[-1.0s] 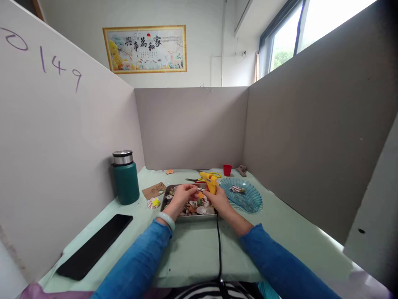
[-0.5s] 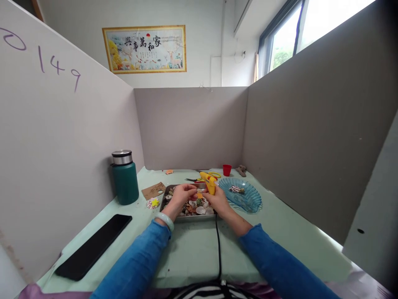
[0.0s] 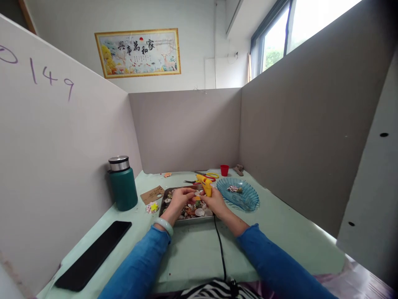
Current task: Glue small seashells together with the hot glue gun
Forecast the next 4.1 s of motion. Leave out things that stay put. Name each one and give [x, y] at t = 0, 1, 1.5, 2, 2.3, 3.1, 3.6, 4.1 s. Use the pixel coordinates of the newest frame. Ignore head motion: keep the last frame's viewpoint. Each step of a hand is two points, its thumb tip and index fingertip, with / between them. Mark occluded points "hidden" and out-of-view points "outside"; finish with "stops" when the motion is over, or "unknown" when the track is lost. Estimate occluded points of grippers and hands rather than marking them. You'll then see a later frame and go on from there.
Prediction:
small seashell: [195, 193] [195, 194] hidden hidden hidden [198, 193] [199, 191] [189, 185]
left hand: [196, 193]/[197, 192] [196, 197]/[196, 197] [196, 209]/[202, 210] [195, 195]/[197, 198] [196, 195]/[198, 197] [200, 194]/[199, 194] [200, 192]/[199, 195] [189, 185]/[188, 185]

